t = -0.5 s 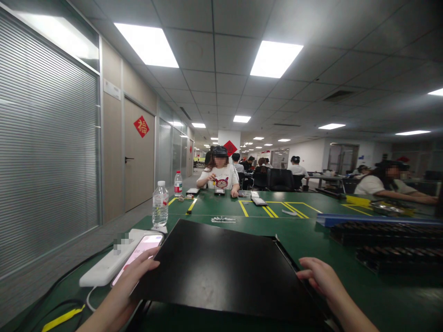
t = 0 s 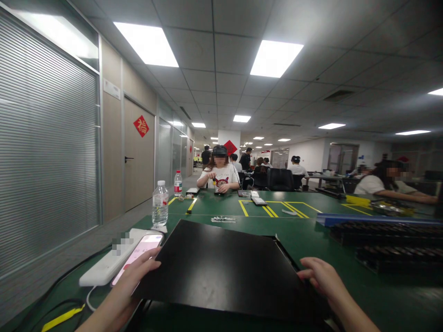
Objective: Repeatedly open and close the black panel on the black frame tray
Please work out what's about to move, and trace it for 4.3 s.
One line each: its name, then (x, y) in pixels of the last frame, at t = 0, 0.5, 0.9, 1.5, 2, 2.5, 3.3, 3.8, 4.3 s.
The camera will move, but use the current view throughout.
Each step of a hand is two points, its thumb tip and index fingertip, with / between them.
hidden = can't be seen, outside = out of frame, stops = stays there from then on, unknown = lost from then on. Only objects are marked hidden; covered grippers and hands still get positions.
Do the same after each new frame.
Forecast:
left hand: (163, 260)/(164, 244) (165, 260)/(167, 246) (166, 262)/(170, 249) (168, 264)/(170, 250) (169, 266)/(171, 252) (169, 261)/(172, 251) stops
right hand: (303, 259)/(301, 261) (304, 260)/(301, 262) (303, 262)/(301, 266) (301, 266)/(299, 269) stops

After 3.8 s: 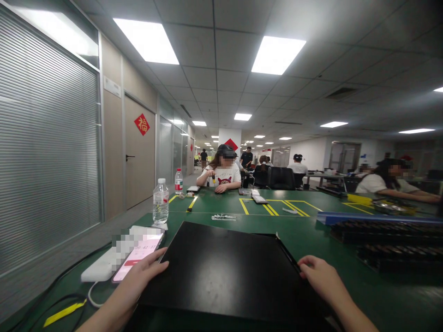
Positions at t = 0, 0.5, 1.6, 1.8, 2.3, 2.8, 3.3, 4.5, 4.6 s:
left hand: (172, 258)/(171, 248) (170, 259)/(171, 249) (170, 263)/(171, 251) (169, 266)/(172, 254) (165, 276)/(174, 262) (167, 276)/(171, 266) (171, 288)/(176, 264) outside/(178, 275) outside/(178, 275)

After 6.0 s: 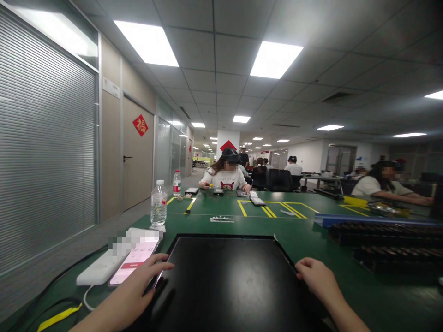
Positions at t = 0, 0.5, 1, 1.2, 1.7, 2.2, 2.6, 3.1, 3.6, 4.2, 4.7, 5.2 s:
black flat panel: (226, 281) (226, 281) (226, 277) (227, 273) (227, 271) (228, 271) (228, 272) (228, 272) (229, 271) (229, 268) (228, 265) (227, 260)
left hand: (151, 287)/(174, 267) (149, 289)/(167, 270) (149, 288)/(169, 269) (162, 283)/(173, 262) (165, 263)/(165, 247) (161, 258)/(164, 248) (168, 261)/(166, 248) (171, 270)/(171, 255) (167, 264)/(171, 255) (163, 258)/(171, 242) (162, 258)/(172, 240) (161, 263)/(171, 239)
right hand: (300, 266)/(296, 271) (304, 265)/(299, 262) (303, 275)/(294, 267) (306, 274)/(297, 266) (306, 272)/(299, 267) (307, 272)/(299, 268) (307, 272)/(299, 268) (306, 271)/(298, 267) (306, 271)/(298, 267) (304, 271)/(297, 267) (303, 269)/(297, 263) (303, 260)/(297, 265)

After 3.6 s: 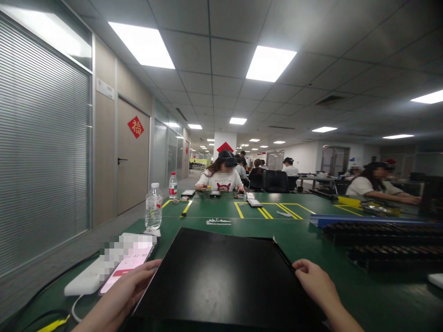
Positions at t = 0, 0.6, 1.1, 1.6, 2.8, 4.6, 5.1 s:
black flat panel: (224, 276) (224, 272) (223, 270) (221, 264) (231, 258) (320, 247) (316, 247)
left hand: (160, 270)/(165, 260) (155, 264)/(165, 247) (154, 265)/(165, 245) (153, 270)/(164, 245) (145, 259)/(158, 246) (165, 310)/(176, 283) (163, 312)/(176, 285)
right hand: (301, 272)/(294, 269) (300, 272)/(293, 269) (298, 271)/(293, 265) (298, 262)/(293, 266) (304, 245)/(293, 252) (336, 255)/(347, 261) (330, 258)/(341, 265)

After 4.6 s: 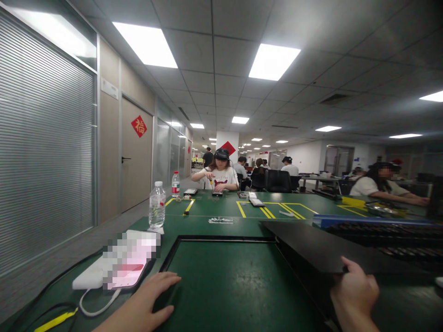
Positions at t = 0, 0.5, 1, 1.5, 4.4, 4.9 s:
black flat panel: (324, 247) (321, 248) (321, 248) (320, 249) (312, 252) (310, 251)
left hand: (170, 306)/(180, 279) (168, 307)/(180, 282) (171, 309)/(184, 284) (171, 310)/(183, 286) (167, 253)/(169, 229) (177, 289)/(185, 273)
right hand: (341, 256)/(352, 262) (334, 258)/(346, 266) (330, 261)/(338, 261) (329, 263)/(338, 263) (326, 268)/(336, 270) (323, 265)/(331, 267)

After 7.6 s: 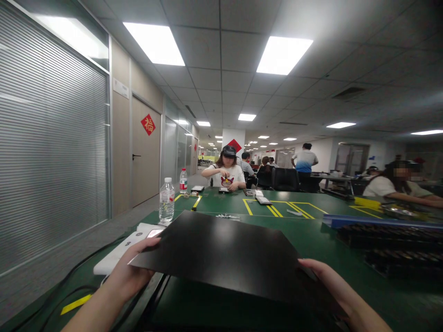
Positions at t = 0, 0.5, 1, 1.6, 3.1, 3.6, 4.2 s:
black flat panel: (230, 257) (227, 259) (232, 264) (235, 268) (236, 273) stops
left hand: (164, 242)/(166, 235) (168, 245)/(174, 228) (176, 244)/(179, 233) (183, 256)/(184, 242) (186, 268)/(191, 253) (186, 270)/(191, 256) (186, 272)/(193, 258)
right hand: (298, 263)/(287, 266) (301, 259)/(299, 250) (306, 256)/(302, 250) (311, 256)/(309, 256) (310, 265)/(308, 268) stops

